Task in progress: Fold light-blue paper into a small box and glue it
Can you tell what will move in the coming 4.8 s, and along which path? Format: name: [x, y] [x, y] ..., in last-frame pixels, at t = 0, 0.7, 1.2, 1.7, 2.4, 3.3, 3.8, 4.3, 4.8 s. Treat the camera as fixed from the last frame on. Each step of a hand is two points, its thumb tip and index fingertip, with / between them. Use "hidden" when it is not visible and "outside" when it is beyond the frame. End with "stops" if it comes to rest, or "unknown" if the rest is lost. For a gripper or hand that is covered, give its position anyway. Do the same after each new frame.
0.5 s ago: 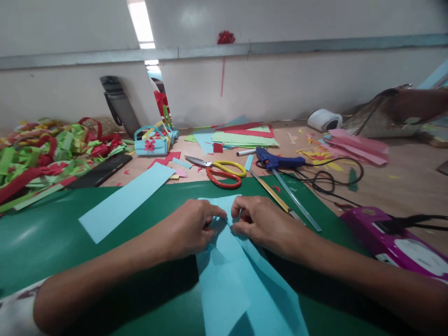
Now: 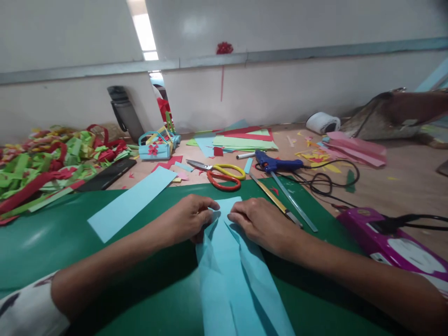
large light-blue creased paper sheet: [234, 273] [231, 282] [243, 257] [255, 252] [186, 235] [224, 271] [224, 284] [226, 285] [237, 280]
left hand: [215, 213]/[222, 214] [204, 211]/[202, 208] [189, 213]/[177, 211] [195, 206]/[187, 208] [191, 289]/[209, 278] [198, 227]/[194, 220] [203, 220]/[189, 229] [213, 222]/[202, 230] [222, 225]/[214, 233]
right hand: [231, 215]/[237, 228] [232, 225]/[230, 223] [251, 188]/[245, 197] [244, 220]/[233, 201] [232, 261]/[218, 232] [275, 243]/[247, 246] [231, 256]/[212, 248] [240, 255]/[220, 255] [246, 235]/[241, 240]

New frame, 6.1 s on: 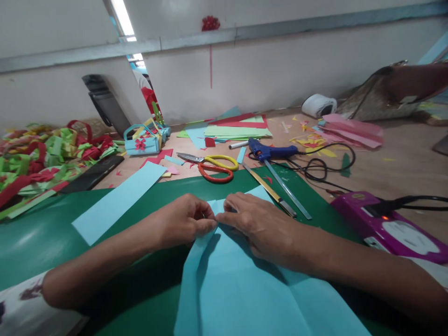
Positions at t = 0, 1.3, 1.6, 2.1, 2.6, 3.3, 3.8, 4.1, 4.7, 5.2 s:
large light-blue creased paper sheet: [242, 285] [254, 282] [245, 281] [235, 279] [237, 280] [236, 275] [233, 270] [234, 265] [234, 269] [235, 273]
left hand: [217, 227]/[210, 233] [206, 241]/[220, 239] [203, 235]/[219, 244] [202, 235]/[219, 243] [204, 237]/[225, 237] [208, 230]/[224, 238] [210, 229]/[224, 228] [215, 230]/[225, 230] [216, 230]/[224, 233] [212, 229]/[224, 229]
right hand: [236, 226]/[221, 229] [276, 241]/[273, 223] [257, 234]/[263, 238] [243, 229]/[255, 238] [243, 229]/[249, 235] [245, 227]/[246, 230] [243, 223]/[246, 225] [242, 222]/[245, 224] [242, 221]/[245, 223] [234, 214]/[241, 221]

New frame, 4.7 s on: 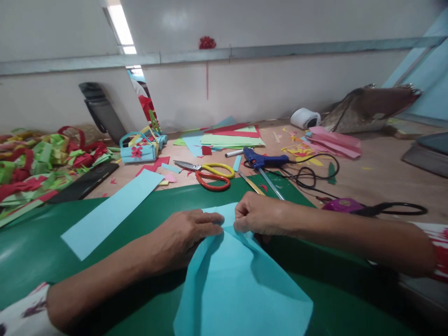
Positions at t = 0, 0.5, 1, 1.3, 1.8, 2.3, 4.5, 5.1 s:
large light-blue creased paper sheet: [234, 278] [235, 283] [233, 278] [238, 277] [238, 285] [222, 284] [233, 258] [224, 270]
blue hot glue gun: [258, 160] [258, 160] [258, 160] [258, 160] [258, 160] [258, 160] hidden [262, 140]
left hand: [216, 239]/[223, 242] [212, 238]/[223, 238] [211, 246]/[224, 235] [211, 244]/[224, 235] [209, 246]/[225, 234] [197, 208]/[204, 207] [210, 211]/[207, 214] [185, 200]/[193, 207]
right hand: [240, 229]/[244, 231] [233, 222]/[240, 229] [231, 201]/[231, 206] [229, 204]/[231, 200] [225, 216]/[231, 214] [227, 213]/[232, 211] unknown

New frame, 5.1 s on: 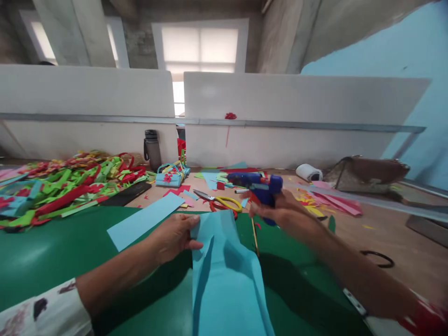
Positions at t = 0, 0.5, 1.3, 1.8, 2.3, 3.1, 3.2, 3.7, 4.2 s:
large light-blue creased paper sheet: [225, 278] [226, 278] [225, 275] [224, 272] [224, 268] stops
blue hot glue gun: [260, 185] [244, 240] [251, 224] [247, 228] [248, 232] [248, 239] stops
left hand: [204, 217]/[209, 224] [197, 210]/[207, 217] [198, 207]/[212, 220] [200, 206]/[211, 220] [198, 206]/[208, 228] [199, 208]/[209, 232] stops
right hand: [250, 203]/[248, 199] [249, 260]/[239, 247] [248, 240]/[248, 246] [248, 242]/[242, 239] unknown

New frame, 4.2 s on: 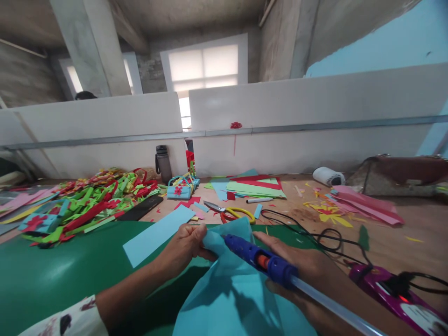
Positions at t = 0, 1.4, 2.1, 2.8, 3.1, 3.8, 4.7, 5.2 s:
large light-blue creased paper sheet: [234, 289] [230, 294] [221, 314] [223, 318] [223, 323] [227, 327] [228, 324] [226, 321]
blue hot glue gun: [262, 259] [270, 223] [263, 227] [253, 232] [247, 233] [234, 235] [230, 237] [233, 240]
left hand: [208, 225]/[220, 248] [218, 234]/[211, 243] [208, 252]/[210, 259] [208, 261]/[215, 246] [207, 262]/[214, 249] [208, 262]/[213, 248] [206, 257]/[204, 262] [206, 257]/[203, 262]
right hand: [272, 277]/[248, 235] [258, 246]/[257, 245] [251, 247]/[262, 250] [247, 249]/[257, 259] unknown

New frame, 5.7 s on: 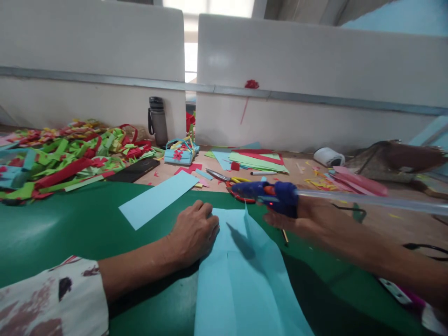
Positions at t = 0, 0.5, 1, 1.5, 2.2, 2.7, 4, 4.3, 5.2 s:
large light-blue creased paper sheet: [242, 278] [245, 275] [241, 268] [240, 267] [241, 266] [241, 268] stops
blue hot glue gun: [272, 195] [282, 201] [274, 206] [273, 204] [271, 199] [268, 202] [267, 204] stops
left hand: [217, 224]/[214, 227] [222, 227]/[215, 228] [223, 225]/[230, 210] [230, 230]/[239, 227] [223, 230]/[236, 229] [225, 228]/[246, 227] [234, 236]/[242, 238] [227, 232]/[236, 232] [228, 230]/[225, 229]
right hand: [263, 212]/[268, 218] [261, 207]/[258, 215] [256, 213]/[250, 217] [256, 208]/[251, 212] [256, 200]/[250, 201] [254, 202]/[246, 207] [255, 204]/[250, 209] stops

